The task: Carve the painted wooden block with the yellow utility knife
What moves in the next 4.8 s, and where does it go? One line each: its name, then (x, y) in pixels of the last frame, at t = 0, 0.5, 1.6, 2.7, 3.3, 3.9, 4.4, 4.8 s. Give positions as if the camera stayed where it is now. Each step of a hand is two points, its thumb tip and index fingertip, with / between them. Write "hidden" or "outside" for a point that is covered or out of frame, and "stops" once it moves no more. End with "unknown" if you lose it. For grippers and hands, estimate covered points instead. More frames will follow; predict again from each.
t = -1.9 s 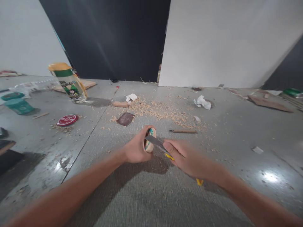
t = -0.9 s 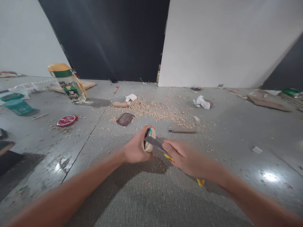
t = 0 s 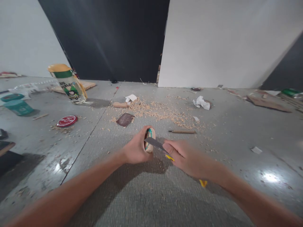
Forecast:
painted oval wooden block: (150, 140) (149, 139) (150, 140) (156, 145) (151, 135) (145, 136) (145, 136) (148, 137)
yellow utility knife: (171, 157) (177, 155) (172, 158) (173, 146) (177, 150) (179, 139) (170, 151) (169, 153)
left hand: (151, 155)/(155, 136) (152, 154)/(154, 135) (151, 154)/(155, 135) (160, 158)/(158, 133) (160, 136)/(158, 127) (159, 157)/(157, 123) (166, 161)/(159, 127) (168, 160)/(161, 131)
right hand: (163, 145)/(172, 158) (169, 142)/(178, 155) (163, 146)/(174, 159) (161, 146)/(164, 138) (161, 136)/(168, 138) (178, 136)/(164, 141) (166, 161)/(152, 142) (167, 161)/(154, 142)

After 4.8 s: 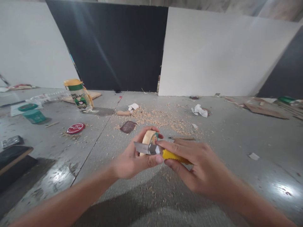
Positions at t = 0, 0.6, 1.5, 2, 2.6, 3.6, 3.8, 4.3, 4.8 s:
painted oval wooden block: (149, 141) (153, 146) (150, 142) (150, 142) (149, 143) (148, 142) (148, 142) (145, 145) (150, 142)
yellow utility knife: (167, 154) (177, 137) (165, 150) (166, 149) (167, 148) (166, 151) (167, 151) (168, 147) (167, 153)
left hand: (165, 159)/(160, 136) (166, 150)/(165, 136) (169, 153)/(163, 137) (171, 151)/(161, 137) (170, 152)/(160, 138) (168, 152)/(160, 136) (170, 153)/(159, 136) (164, 155)/(157, 136) (165, 164)/(155, 133)
right hand: (165, 161)/(154, 146) (175, 142)/(165, 128) (175, 161)/(156, 146) (176, 161)/(157, 142) (176, 161)/(157, 144) (174, 163)/(155, 146) (176, 163)/(157, 145) (177, 156)/(160, 139) (175, 158)/(158, 142)

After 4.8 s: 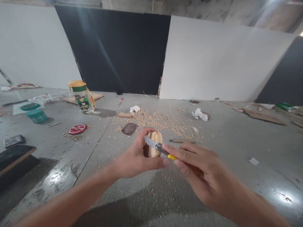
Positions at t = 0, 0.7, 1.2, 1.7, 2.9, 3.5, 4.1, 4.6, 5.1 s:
painted oval wooden block: (153, 144) (150, 138) (149, 139) (152, 145) (152, 148) (154, 152) stops
yellow utility knife: (170, 155) (173, 147) (174, 161) (174, 164) (177, 159) (177, 160) (177, 159) (176, 161) (182, 153)
left hand: (169, 166)/(158, 136) (162, 159)/(152, 126) (153, 157)/(150, 127) (156, 164)/(154, 131) (155, 165)/(157, 133) (153, 170)/(160, 139) (153, 166)/(160, 137) (153, 167)/(159, 138) (153, 169)/(160, 140)
right hand: (179, 160)/(162, 145) (180, 153)/(164, 142) (179, 166)/(165, 157) (182, 172)/(167, 161) (183, 167)/(169, 154) (184, 168)/(169, 158) (184, 168)/(169, 155) (183, 173)/(169, 161) (189, 162)/(175, 150)

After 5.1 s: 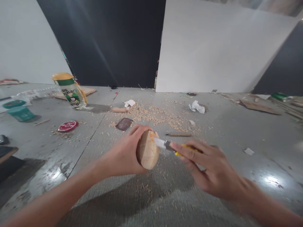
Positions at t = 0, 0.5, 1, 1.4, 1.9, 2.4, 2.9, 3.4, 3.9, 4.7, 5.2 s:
painted oval wooden block: (148, 149) (149, 150) (148, 152) (150, 153) (150, 156) (148, 161) (149, 157) (148, 156) (147, 155) (151, 157) (153, 158)
yellow utility knife: (178, 148) (173, 157) (177, 149) (172, 159) (176, 156) (176, 152) (173, 164) (179, 152) (175, 160) (176, 157) (170, 171)
left hand: (147, 166)/(154, 135) (146, 167)/(154, 135) (148, 168)/(155, 136) (146, 168)/(156, 138) (147, 171)/(157, 141) (146, 176)/(159, 145) (147, 171)/(158, 142) (146, 171)/(157, 140) (145, 173)/(156, 141) (152, 173)/(161, 136) (162, 195)/(162, 138)
right hand: (184, 157)/(170, 145) (181, 167)/(164, 157) (185, 158)/(170, 145) (181, 168)/(163, 158) (186, 165)/(168, 154) (187, 159)/(170, 150) (182, 173)/(165, 163) (187, 160)/(172, 149) (187, 162)/(170, 153) (186, 165)/(170, 152) (182, 181)/(162, 169)

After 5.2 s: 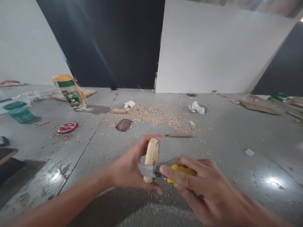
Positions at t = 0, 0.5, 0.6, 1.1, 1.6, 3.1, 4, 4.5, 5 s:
painted oval wooden block: (151, 159) (152, 170) (153, 169) (151, 164) (150, 164) (137, 185) (149, 185) (158, 188) (157, 196)
yellow utility knife: (169, 173) (178, 144) (180, 145) (169, 168) (170, 162) (179, 192) (180, 210) (189, 225) outside
left hand: (161, 196)/(161, 139) (161, 207)/(166, 149) (161, 206)/(165, 149) (157, 198)/(163, 144) (157, 195)/(163, 145) (142, 188)/(143, 174) outside/(148, 182) (145, 212)/(148, 176) outside/(154, 203)
right hand: (181, 182)/(160, 171) (187, 158)/(171, 144) (187, 156)/(173, 143) (181, 178)/(161, 166) (180, 171)/(163, 157) (171, 176)/(165, 180) (167, 193)/(169, 196) (171, 214)/(173, 204) outside/(175, 214)

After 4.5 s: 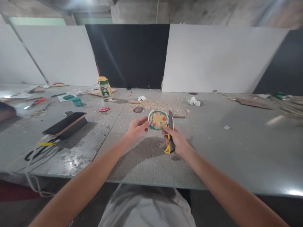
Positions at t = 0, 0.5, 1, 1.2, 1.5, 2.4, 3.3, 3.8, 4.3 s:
painted oval wooden block: (158, 120) (157, 120) (145, 125) (146, 126) (147, 129) (145, 124) (134, 115) (148, 124) (145, 126)
yellow utility knife: (170, 133) (171, 131) (171, 127) (163, 125) (164, 127) (155, 125) (168, 123) (159, 129) (157, 130)
left hand: (153, 123)/(154, 118) (154, 127)/(156, 127) (145, 120)/(147, 121) (147, 122)/(148, 123) (152, 131)/(152, 129) (149, 127)/(151, 126) (143, 120)/(143, 117) (151, 132)/(149, 116) (151, 138)/(150, 119)
right hand: (163, 126)/(165, 130) (162, 126)/(165, 130) (162, 121)/(162, 120) (154, 123)/(155, 124) (155, 124)/(157, 128) (156, 125)/(155, 133) (164, 125)/(166, 128) (151, 130)/(156, 131) (156, 132)/(158, 137)

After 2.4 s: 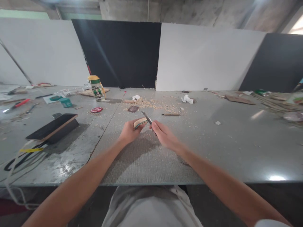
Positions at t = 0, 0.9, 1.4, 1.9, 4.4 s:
painted oval wooden block: (140, 123) (129, 114) (144, 122) (141, 124) (140, 127)
yellow utility knife: (151, 123) (163, 120) (155, 126) (153, 128) (171, 117)
left hand: (145, 126)/(147, 124) (138, 119)/(138, 115) (147, 130)/(145, 114) (147, 136)/(146, 117) (143, 144)/(146, 120)
right hand: (152, 123)/(151, 131) (159, 122)/(161, 125) (147, 128)/(152, 129) (152, 130)/(154, 134) (165, 119)/(164, 120)

